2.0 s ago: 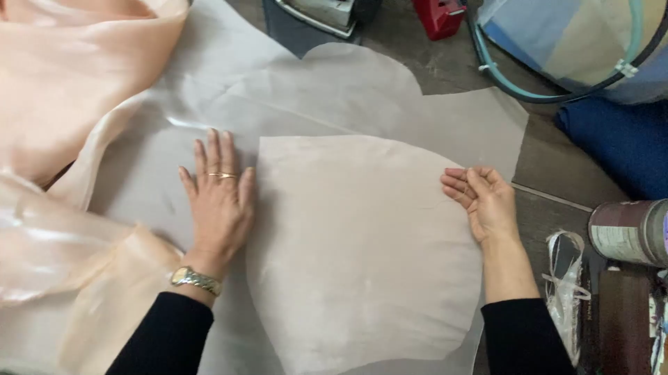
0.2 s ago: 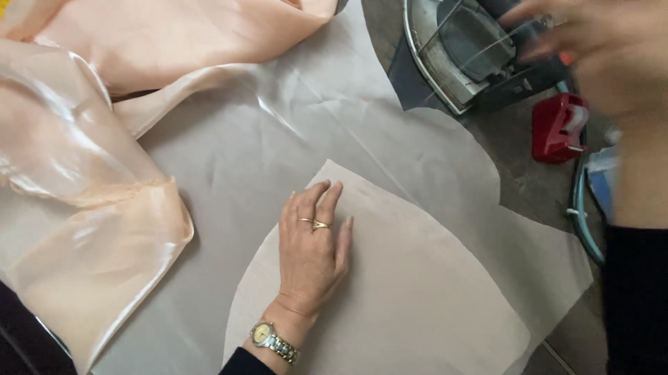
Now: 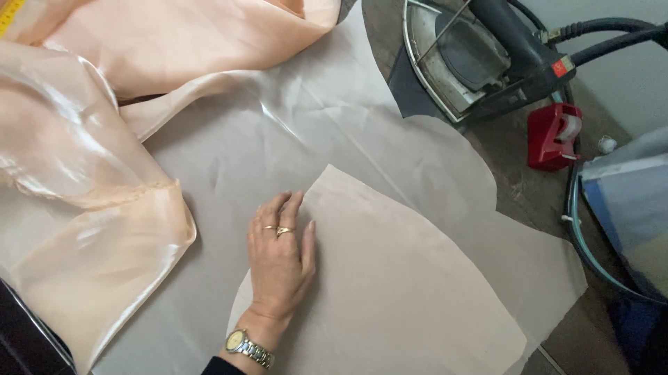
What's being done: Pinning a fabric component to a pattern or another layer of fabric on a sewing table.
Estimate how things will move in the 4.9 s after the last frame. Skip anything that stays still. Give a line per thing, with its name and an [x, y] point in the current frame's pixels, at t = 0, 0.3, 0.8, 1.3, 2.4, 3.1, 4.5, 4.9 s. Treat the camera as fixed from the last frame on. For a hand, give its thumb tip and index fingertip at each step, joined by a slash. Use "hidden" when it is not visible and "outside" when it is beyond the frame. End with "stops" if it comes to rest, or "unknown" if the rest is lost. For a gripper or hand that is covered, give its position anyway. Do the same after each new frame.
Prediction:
left hand: [311, 223]/[300, 194] [346, 236]/[336, 199] [367, 237]/[348, 193] stops

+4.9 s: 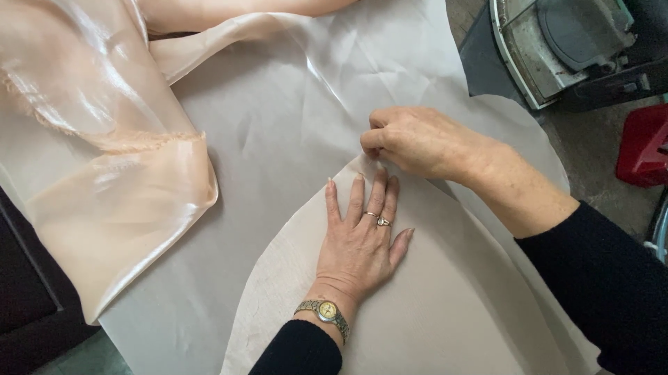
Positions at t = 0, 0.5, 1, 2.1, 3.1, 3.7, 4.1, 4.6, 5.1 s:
sewing needle with thread: [373, 160] hidden hidden hidden hidden [569, 187] [582, 190] [496, 163] [414, 137]
left hand: [410, 232]/[395, 180] [409, 232]/[396, 182] [408, 232]/[393, 185] [410, 231]/[397, 180] [409, 232]/[395, 179] [409, 231]/[395, 179] [408, 231]/[394, 179] [403, 236]/[389, 191] [393, 255]/[375, 198]
right hand: [384, 153]/[381, 159] [371, 163]/[365, 162] [365, 166]/[362, 172] [417, 141]/[402, 138] [470, 163]/[473, 164] [538, 182]/[543, 181] [551, 196]/[557, 198] [557, 172]/[532, 163] [416, 145]/[410, 133]

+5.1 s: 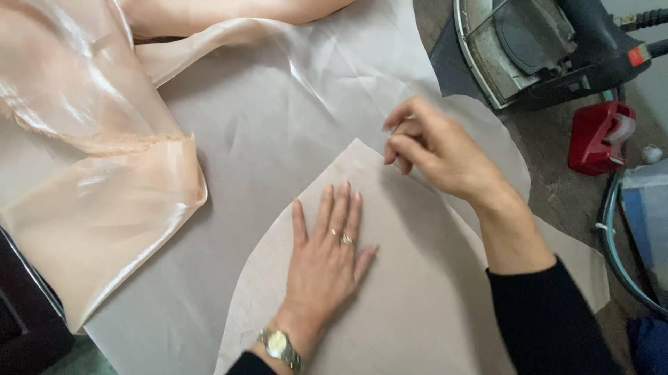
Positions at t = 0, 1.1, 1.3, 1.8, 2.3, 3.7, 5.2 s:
sewing needle with thread: [392, 131] [353, 168] [352, 167] [344, 171] [344, 169] hidden hidden
right hand: [394, 139]/[389, 128] [371, 161]/[363, 167] [369, 161]/[362, 166] [362, 162]/[359, 168] [358, 160]/[359, 166] [357, 162]/[352, 169] [337, 175]/[327, 183]

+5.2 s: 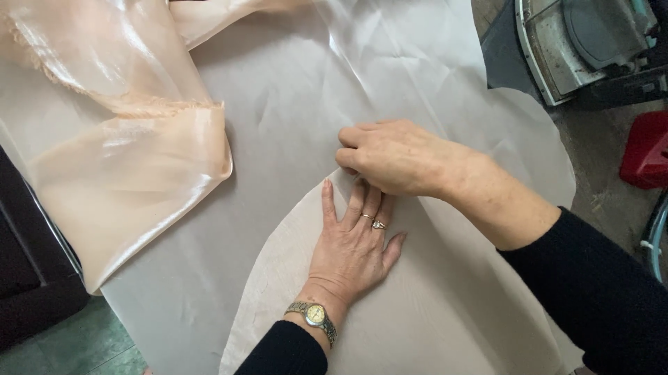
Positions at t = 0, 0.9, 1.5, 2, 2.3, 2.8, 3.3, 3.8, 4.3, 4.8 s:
sewing needle with thread: hidden hidden [372, 138] [429, 138] [465, 123] [429, 138] [397, 152] [368, 165] [359, 176] [358, 176]
left hand: [402, 239]/[393, 188] [403, 235]/[393, 181] [403, 236]/[393, 188] [401, 235]/[393, 183] [401, 235]/[393, 182] [404, 231]/[392, 180] [401, 237]/[385, 188] [381, 254]/[362, 196] [383, 256]/[369, 201] [383, 255]/[369, 200]
right hand: [369, 164]/[357, 170] [516, 62]/[519, 62] [377, 173]/[373, 158] [410, 150]/[414, 148] [444, 147]/[444, 143] [469, 165]/[472, 166] [517, 147]/[489, 112] [384, 161]/[382, 165] [371, 172]/[370, 180] [371, 170]/[370, 177]

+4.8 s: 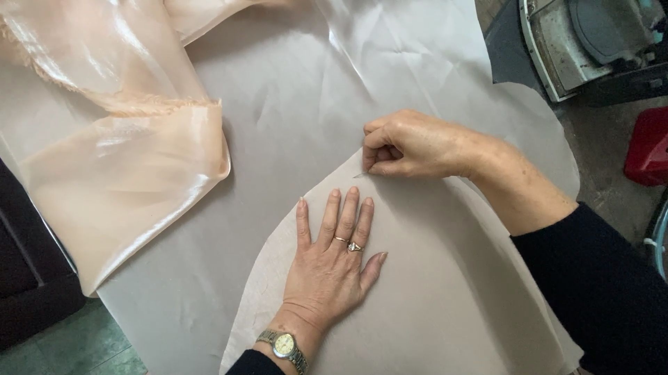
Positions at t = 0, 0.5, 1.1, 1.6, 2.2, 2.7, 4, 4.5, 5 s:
sewing needle with thread: [360, 175] [358, 175] [353, 179] [352, 181] [345, 186] hidden hidden hidden hidden
right hand: [373, 169]/[372, 176] [368, 167]/[368, 172] [363, 170]/[366, 177] [362, 172]/[363, 178] [364, 170]/[365, 177] [340, 178]/[351, 187] [355, 175]/[354, 177] [400, 158]/[405, 160] [433, 163]/[440, 164]

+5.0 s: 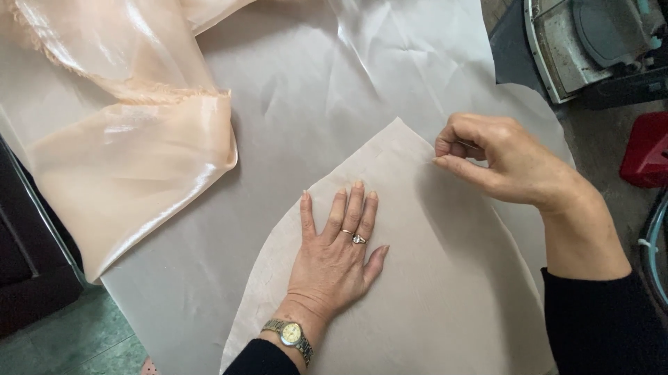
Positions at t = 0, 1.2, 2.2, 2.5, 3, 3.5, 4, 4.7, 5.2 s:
left hand: [386, 249]/[374, 194] [378, 284]/[363, 225] [371, 265]/[354, 211] stops
right hand: [439, 161]/[445, 163] [411, 148]/[401, 130] [358, 178]/[356, 188] [356, 177]/[355, 186] [353, 178]/[357, 183] [351, 179]/[355, 185] [351, 179]/[350, 185] [348, 181]/[350, 188] [326, 191]/[331, 192]

